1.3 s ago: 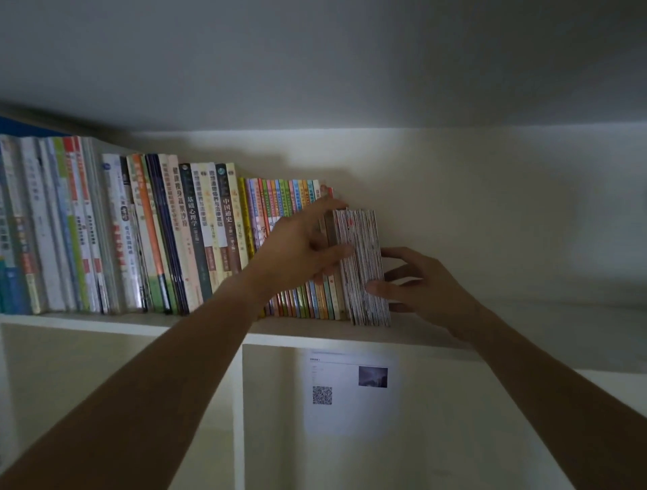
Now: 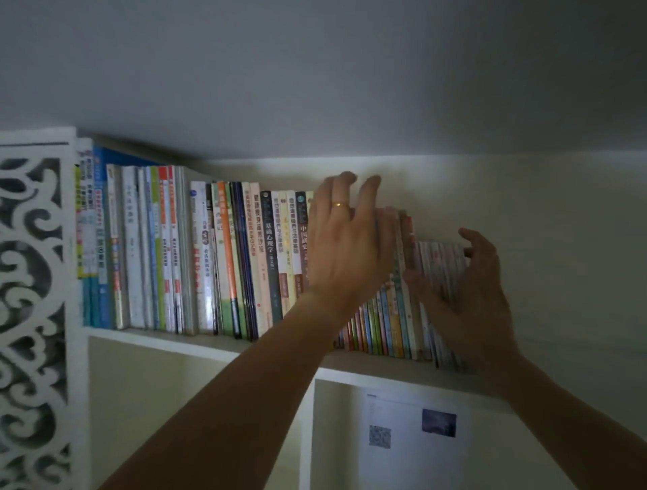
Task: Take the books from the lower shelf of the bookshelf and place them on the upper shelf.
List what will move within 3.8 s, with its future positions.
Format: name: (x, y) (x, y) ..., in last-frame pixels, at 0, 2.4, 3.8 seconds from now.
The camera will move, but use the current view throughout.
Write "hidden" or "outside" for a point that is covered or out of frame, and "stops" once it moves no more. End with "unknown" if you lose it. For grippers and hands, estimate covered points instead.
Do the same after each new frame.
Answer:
bundle of thin white booklets: (447, 301) hidden (433, 303)

